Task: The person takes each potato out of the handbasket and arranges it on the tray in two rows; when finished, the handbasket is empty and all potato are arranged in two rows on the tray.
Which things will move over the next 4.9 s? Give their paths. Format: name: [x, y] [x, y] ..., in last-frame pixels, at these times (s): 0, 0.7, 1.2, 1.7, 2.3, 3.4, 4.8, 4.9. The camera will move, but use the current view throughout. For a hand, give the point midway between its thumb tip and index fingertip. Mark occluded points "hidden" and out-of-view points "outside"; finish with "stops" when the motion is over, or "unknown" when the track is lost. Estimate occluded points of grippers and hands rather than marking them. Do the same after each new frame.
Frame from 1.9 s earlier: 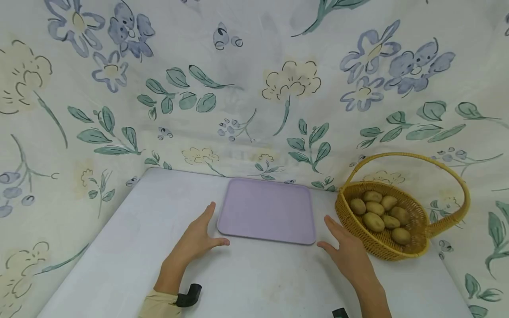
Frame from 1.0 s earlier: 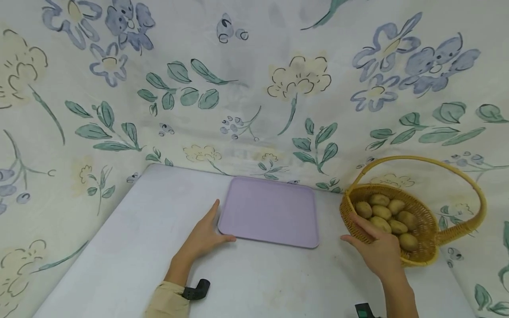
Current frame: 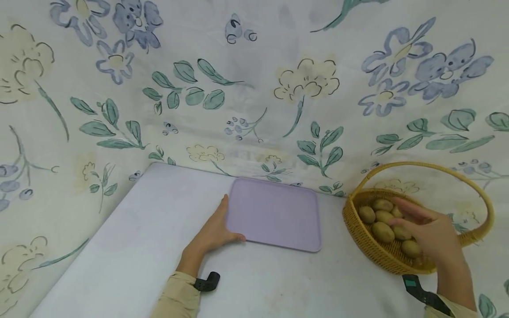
right hand: [390, 209] [390, 199] [380, 199] [372, 204] [362, 209] [355, 212] [364, 207] [367, 205]

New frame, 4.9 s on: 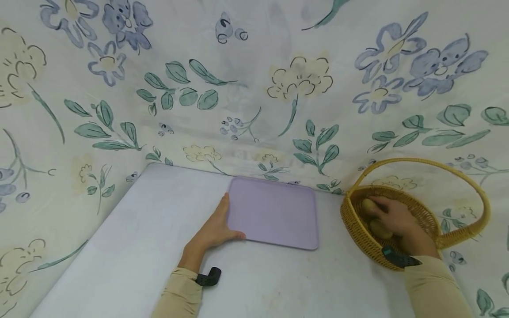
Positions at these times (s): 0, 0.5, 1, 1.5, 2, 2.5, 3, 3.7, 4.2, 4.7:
small yellow-brown potato: [370, 207] [375, 201] [372, 197] [341, 195] [317, 193] [292, 192] [277, 193] [265, 195] [257, 191] [245, 190]
right hand: [364, 203] [372, 197] [370, 193] [337, 192] [313, 191] [290, 191] [275, 191] [263, 191] [255, 188] [243, 186]

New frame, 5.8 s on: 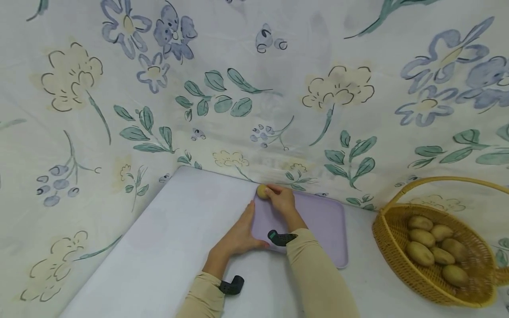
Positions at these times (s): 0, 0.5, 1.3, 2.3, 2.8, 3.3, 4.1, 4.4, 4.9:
right hand: [261, 187] [260, 188] [261, 189] [262, 190] [270, 189] [284, 189] [345, 208] [389, 215] [419, 234]

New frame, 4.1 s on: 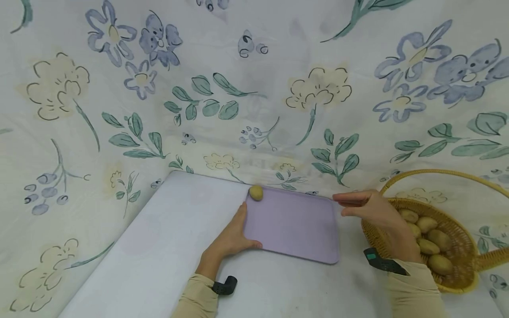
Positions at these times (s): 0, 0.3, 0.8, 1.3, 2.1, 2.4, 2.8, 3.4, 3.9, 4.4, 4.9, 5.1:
larger oval yellow potato: [406, 246] [406, 246] [406, 246] [406, 246] [406, 246] [406, 246] [404, 252] [404, 250] [410, 243] [410, 235] [397, 230] [393, 227]
right hand: [332, 204] [374, 209] [403, 226] [401, 230] [399, 240] [394, 244] [393, 247] [393, 245] [401, 233] [402, 227] [389, 221] [387, 219]

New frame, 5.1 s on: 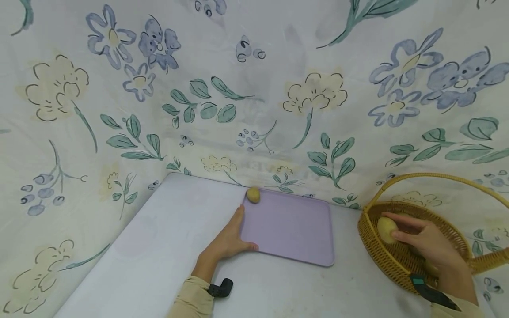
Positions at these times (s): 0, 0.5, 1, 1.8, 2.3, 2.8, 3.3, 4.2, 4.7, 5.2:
larger oval yellow potato: [387, 230] [377, 224] [360, 218] [325, 207] [309, 205] [297, 206] [288, 204] [274, 200] [271, 199] [269, 199]
right hand: [382, 222] [372, 216] [355, 212] [321, 201] [303, 199] [292, 200] [282, 199] [268, 195] [265, 194] [263, 193]

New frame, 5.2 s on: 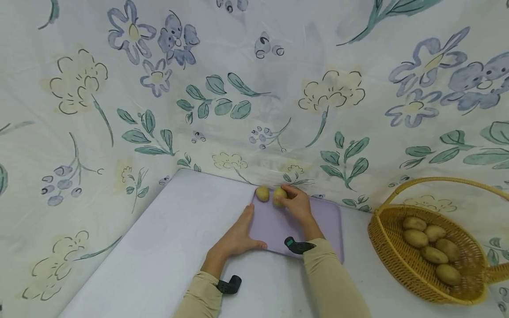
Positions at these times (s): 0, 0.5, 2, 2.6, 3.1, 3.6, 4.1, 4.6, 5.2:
right hand: [274, 192] [272, 192] [272, 188] [277, 188] [285, 189] [316, 200] [360, 211] [398, 227] [409, 229]

